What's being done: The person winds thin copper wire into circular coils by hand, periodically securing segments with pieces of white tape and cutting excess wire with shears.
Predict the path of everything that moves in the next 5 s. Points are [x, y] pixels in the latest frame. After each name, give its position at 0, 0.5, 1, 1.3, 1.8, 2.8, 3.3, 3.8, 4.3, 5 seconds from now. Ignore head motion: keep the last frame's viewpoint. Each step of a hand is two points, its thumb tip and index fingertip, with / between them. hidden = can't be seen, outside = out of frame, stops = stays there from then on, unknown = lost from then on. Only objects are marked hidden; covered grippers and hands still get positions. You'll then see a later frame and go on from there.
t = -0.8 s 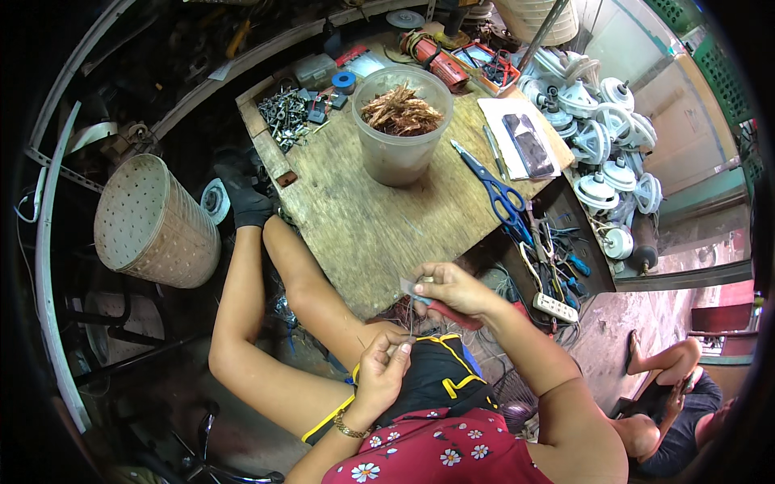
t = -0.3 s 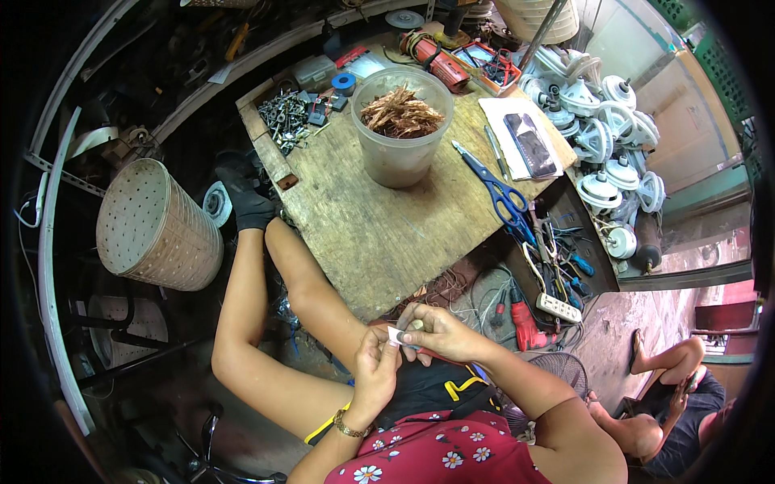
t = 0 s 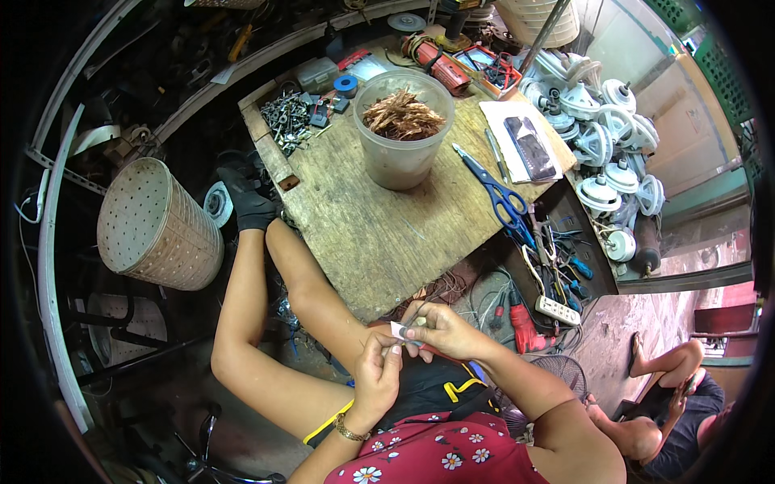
red-handled utility knife: [423, 341] [424, 341] [423, 340] [427, 337] [434, 327] [415, 338] [417, 340] [448, 268] [444, 250] [438, 296]
thin copper wire strand: [401, 338] [402, 338] [404, 338] [406, 334] [389, 320] [388, 307] [385, 308] [387, 297] [390, 305] [392, 314]
left hand: [397, 345]/[397, 346] [399, 345]/[400, 348] [399, 350]/[396, 355] [401, 351]/[402, 355] [378, 333]/[384, 334] [386, 306]/[386, 303] [370, 296]/[377, 294] [358, 317]/[378, 317] [366, 323]/[383, 331] [362, 324]/[380, 336]
right hand: [403, 333]/[402, 330] [405, 328]/[403, 327] [406, 327]/[404, 325] [410, 324]/[408, 323] [415, 318]/[404, 296] [411, 325]/[399, 320] [408, 335]/[402, 324] [418, 275]/[419, 258] [423, 244]/[428, 248] [416, 307]/[415, 294]

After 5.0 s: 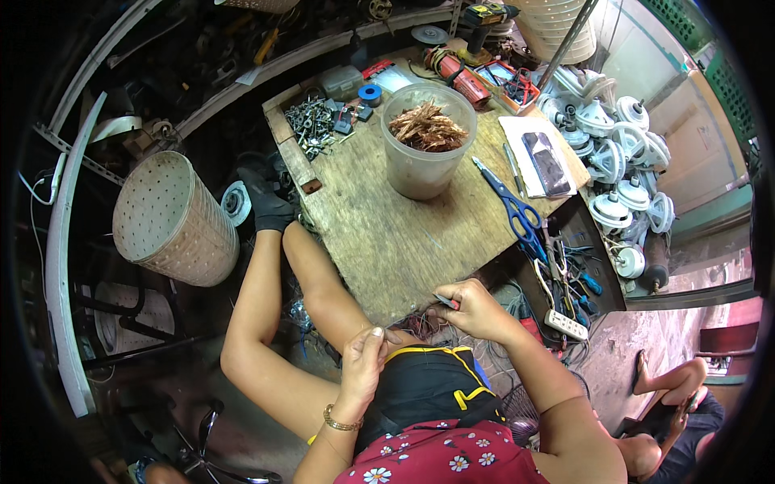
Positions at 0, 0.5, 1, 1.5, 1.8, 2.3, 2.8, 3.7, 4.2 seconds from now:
red-handled utility knife: [453, 304] [448, 265] [429, 331] [428, 331] [428, 333] [447, 300] [442, 328] [440, 326] [504, 263]
thin copper wire strand: [407, 319] [412, 308] [409, 325] [411, 328] [412, 332] [421, 336] [418, 338] [424, 339] [413, 352]
left hand: [378, 328]/[394, 341] [393, 328]/[396, 336] [395, 328]/[404, 337] [401, 339]/[402, 347] [401, 346]/[402, 354] [407, 356]/[408, 366] [403, 349]/[407, 356] [417, 355]/[417, 368] [412, 357]/[415, 369]
right hand: [431, 314]/[430, 301] [433, 273]/[433, 258] [421, 324]/[416, 309] [417, 327]/[416, 322] [418, 328]/[417, 324] [442, 299]/[439, 293] [434, 328]/[426, 312] [431, 327]/[430, 320] [494, 239]/[488, 229]

